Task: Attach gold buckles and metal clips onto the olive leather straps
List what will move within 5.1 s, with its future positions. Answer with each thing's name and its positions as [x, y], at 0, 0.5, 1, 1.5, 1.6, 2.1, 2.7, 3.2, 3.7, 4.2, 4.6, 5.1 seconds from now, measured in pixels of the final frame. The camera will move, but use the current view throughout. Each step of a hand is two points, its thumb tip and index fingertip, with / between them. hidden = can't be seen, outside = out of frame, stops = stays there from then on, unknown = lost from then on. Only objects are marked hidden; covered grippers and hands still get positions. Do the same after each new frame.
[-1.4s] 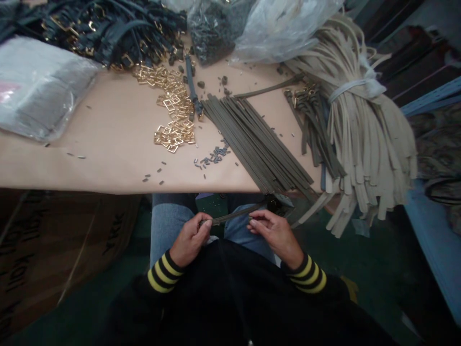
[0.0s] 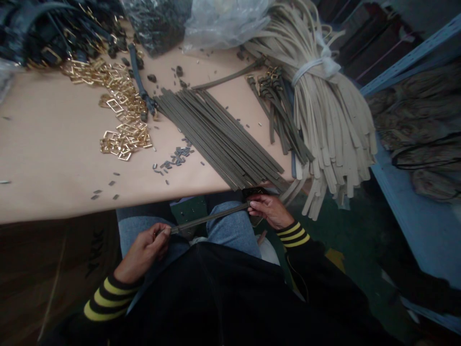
olive leather strap: [210, 217] [219, 231] [213, 230] [212, 234] [213, 234] [209, 229] [211, 165] [214, 99] [185, 233] [186, 237] [189, 232] [199, 238]
left hand: [176, 230]/[171, 235] [201, 230]/[201, 236] [207, 229]/[208, 234] [208, 228]/[208, 236] [208, 228]/[208, 235] [206, 226]/[209, 225] [156, 162]/[160, 162] [148, 163]/[153, 160] [170, 215]/[183, 226] [172, 219]/[184, 228] [158, 216]/[167, 224] [165, 232]/[172, 243]
right hand: [250, 203]/[248, 200] [235, 229]/[232, 228] [218, 235]/[215, 232] [214, 237]/[218, 236] [213, 237]/[218, 241] [209, 231]/[215, 236] [235, 105]/[236, 107] [215, 114]/[219, 121] [184, 238]/[191, 237] [185, 239]/[188, 239] [210, 239]/[212, 239] [219, 238]/[226, 243]

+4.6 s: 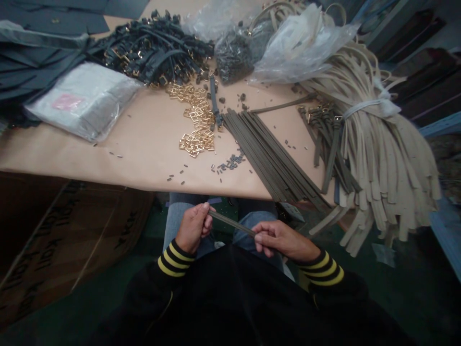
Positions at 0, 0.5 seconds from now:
olive leather strap: [234, 224] [244, 230]
left hand: [214, 203]/[215, 212] [226, 215]/[226, 226]
right hand: [253, 234]/[250, 237] [258, 237]/[260, 246]

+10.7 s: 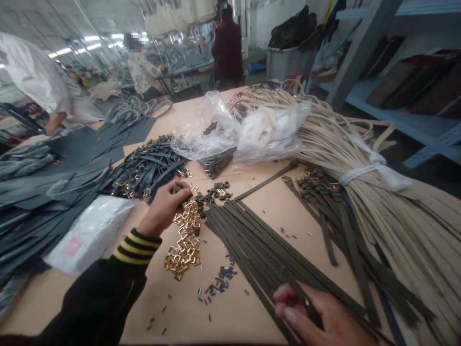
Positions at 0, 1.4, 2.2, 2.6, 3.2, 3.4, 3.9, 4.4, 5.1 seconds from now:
olive leather strap: [306, 303] [278, 227] outside outside outside outside outside outside outside
small olive loop clip: hidden hidden [215, 268] outside outside outside outside hidden hidden
bunch of olive leather straps: [270, 264] [284, 220] [304, 257] stops
heap of small olive loop clips: [215, 195] [230, 221] [226, 228] stops
left hand: [192, 190]/[189, 189] [234, 209]/[235, 202] [220, 272]/[220, 265] outside outside outside outside outside [178, 275]/[184, 268]
right hand: [278, 305]/[274, 306] [277, 232]/[278, 220] outside outside outside outside outside outside outside

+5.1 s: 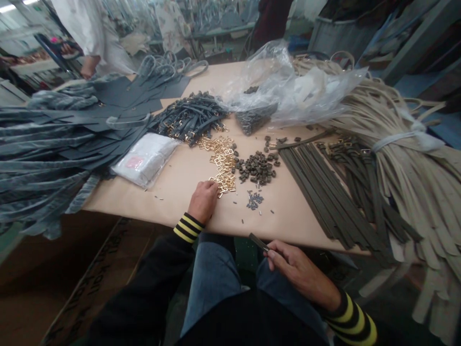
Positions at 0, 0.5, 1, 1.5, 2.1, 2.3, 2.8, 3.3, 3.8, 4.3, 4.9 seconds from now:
olive leather strap: [268, 250] [271, 249] [277, 250] [277, 254] [277, 267] [277, 270] [279, 268] [282, 268] [281, 262] [279, 262] [283, 278]
gold buckle: hidden [217, 182] [258, 249] [266, 264] [266, 270] [265, 270] [272, 277] [272, 269] [268, 270] stops
left hand: [219, 190]/[221, 189] [218, 179]/[218, 182] [258, 246]/[259, 252] [263, 255]/[271, 260] [265, 260]/[269, 269] [267, 263]/[264, 267] [274, 274]/[269, 276] [271, 271]/[275, 276] [268, 263]/[266, 265] [270, 265]/[265, 264] [264, 261]/[260, 260]
right hand: [268, 250]/[271, 266] [272, 251]/[274, 265] [270, 259]/[268, 257] [272, 263]/[278, 276] [272, 271]/[265, 273] [275, 274]/[263, 272] [270, 274]/[268, 281] [274, 278]/[266, 271] [273, 269]/[271, 269] [268, 269]/[270, 268] [285, 280]/[285, 285]

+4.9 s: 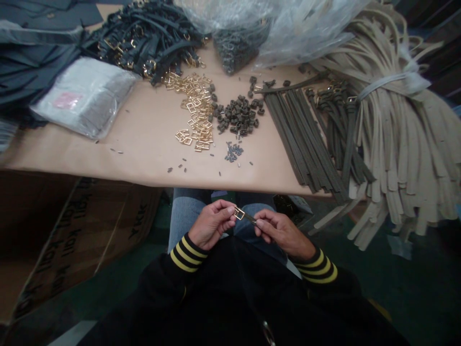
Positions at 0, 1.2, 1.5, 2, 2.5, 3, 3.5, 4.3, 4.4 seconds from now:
olive leather strap: [254, 221] [248, 217] [246, 215] [241, 215] [242, 215] [241, 217] [251, 219] [245, 233] [245, 234]
gold buckle: [240, 213] [251, 224] [246, 223] [245, 221] [247, 220] [246, 219] [246, 219] [244, 233] [242, 233]
left hand: [237, 208]/[234, 208] [251, 218]/[250, 215] [249, 216]/[242, 218] [244, 212]/[239, 215] [246, 218]/[242, 218] [244, 218]/[242, 220] [243, 219]/[250, 214] [241, 230]/[244, 233] [241, 233]/[244, 235]
right hand: [255, 222]/[255, 227] [248, 220]/[249, 225] [248, 223]/[245, 213] [248, 223]/[246, 222] [245, 219]/[249, 216] [245, 222]/[246, 224] [248, 220]/[248, 222] [245, 235]/[244, 233] [244, 235]/[244, 234]

